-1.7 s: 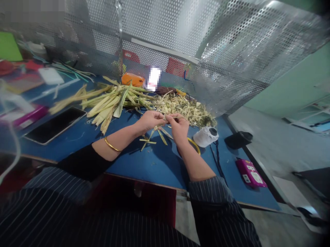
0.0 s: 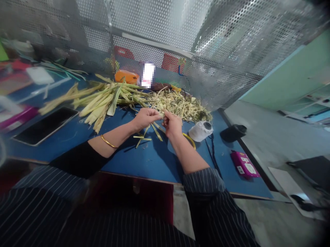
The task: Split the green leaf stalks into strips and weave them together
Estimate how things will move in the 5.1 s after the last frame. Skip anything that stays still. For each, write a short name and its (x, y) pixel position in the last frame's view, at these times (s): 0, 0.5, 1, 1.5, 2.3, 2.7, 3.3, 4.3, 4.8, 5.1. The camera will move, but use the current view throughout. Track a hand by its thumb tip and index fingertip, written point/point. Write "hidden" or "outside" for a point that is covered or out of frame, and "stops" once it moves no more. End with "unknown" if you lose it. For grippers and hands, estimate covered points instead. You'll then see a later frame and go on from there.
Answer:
red and yellow handled scissors: (185, 138) (185, 138) (185, 138) (185, 138) (185, 138) (178, 134) (184, 128) (179, 131) (178, 131) (176, 130)
pale green leaf strip: (161, 115) (164, 116) (163, 119) (158, 117) (160, 120) (156, 117) (152, 115) stops
left hand: (163, 117)/(159, 120) (163, 121)/(158, 124) (161, 127)/(168, 118) (157, 123)/(165, 117) (156, 129)/(170, 118) (154, 124)/(166, 112) (151, 121)/(163, 108) (153, 123)/(164, 113) stops
right hand: (164, 109)/(166, 116) (169, 105)/(170, 117) (170, 105)/(170, 118) (164, 114)/(165, 115) (171, 104)/(170, 118) (179, 139)/(182, 136) (182, 140)/(180, 129) (177, 134)/(174, 131) (174, 134)/(172, 130) (174, 132)/(171, 129)

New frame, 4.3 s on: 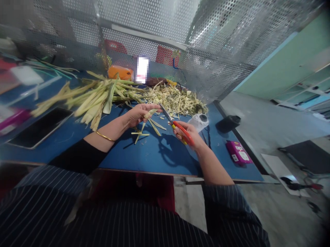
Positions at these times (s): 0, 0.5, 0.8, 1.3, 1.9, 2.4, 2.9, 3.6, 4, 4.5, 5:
red and yellow handled scissors: (175, 125) (175, 126) (173, 124) (171, 116) (168, 122) stops
pale green leaf strip: (151, 113) (150, 113) (148, 113) (151, 106) (152, 106) (149, 111) (159, 112) (160, 110) (162, 114) (159, 116) (160, 110)
left hand: (150, 118)/(161, 108) (149, 119)/(160, 109) (148, 117)/(160, 108) (153, 113)/(160, 97) (157, 109)/(155, 97) (150, 101)/(150, 104) (162, 108)/(160, 117) (159, 112)/(155, 114) (163, 112)/(159, 112) (162, 116)/(158, 114) (157, 113)/(156, 114)
right hand: (174, 128)/(171, 125) (172, 128)/(169, 125) (170, 127)/(168, 124) (171, 119)/(175, 115) (155, 117)/(153, 118) (151, 121)/(152, 124) (160, 114)/(159, 115) (158, 115)/(158, 119) (159, 114)/(163, 113) (158, 116)/(163, 112) (159, 116)/(159, 116)

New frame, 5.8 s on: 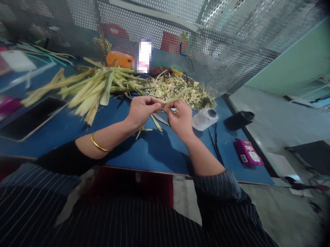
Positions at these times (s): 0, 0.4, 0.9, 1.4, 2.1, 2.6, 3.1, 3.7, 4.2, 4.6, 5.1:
left hand: (164, 106)/(163, 105) (166, 106)/(163, 104) (164, 103)/(162, 103) (169, 105)/(162, 111) (165, 108)/(161, 108) (161, 105)/(158, 104) (163, 107)/(160, 108) (167, 109)/(166, 109) (167, 103)/(162, 108) (166, 108)/(163, 108) (163, 105)/(160, 105)

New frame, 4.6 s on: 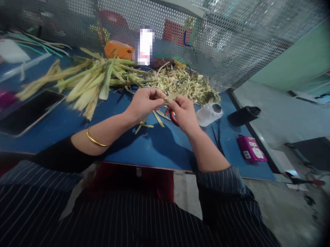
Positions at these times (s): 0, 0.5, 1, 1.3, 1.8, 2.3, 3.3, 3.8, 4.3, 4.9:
right hand: (166, 98)/(168, 107) (170, 100)/(168, 103) (169, 99)/(173, 103) (169, 98)/(172, 100) (169, 101)/(168, 104) (169, 101)/(172, 102) (169, 100)/(171, 101) (170, 98)/(175, 101) (169, 100)/(171, 102) (170, 97)/(173, 100)

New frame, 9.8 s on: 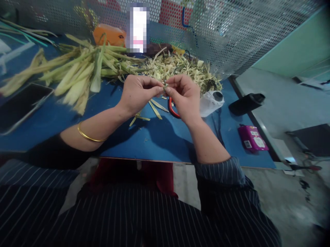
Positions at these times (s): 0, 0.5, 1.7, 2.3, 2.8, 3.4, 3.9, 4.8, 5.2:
red and yellow handled scissors: (173, 103) (173, 103) (173, 103) (173, 103) (175, 99) (169, 89) (168, 95) (168, 96) (163, 91)
pale green leaf strip: (165, 86) (163, 89) (161, 90) (160, 91) (150, 80) (142, 72) (143, 72) (147, 73) (144, 69)
left hand: (165, 90)/(164, 89) (161, 88)/(161, 93) (160, 93)/(162, 92) (159, 90)/(159, 89) (149, 77)/(148, 78) (140, 71)/(140, 71) (142, 71)/(140, 71) (148, 74)/(146, 74) (141, 68)/(140, 69)
right hand: (164, 87)/(167, 87) (166, 89)/(165, 93) (165, 91)/(163, 96) (168, 87)/(165, 90) (180, 106)/(180, 94) (164, 108)/(169, 85) (166, 107)/(169, 89) (164, 102)/(165, 95) (159, 104)/(165, 88)

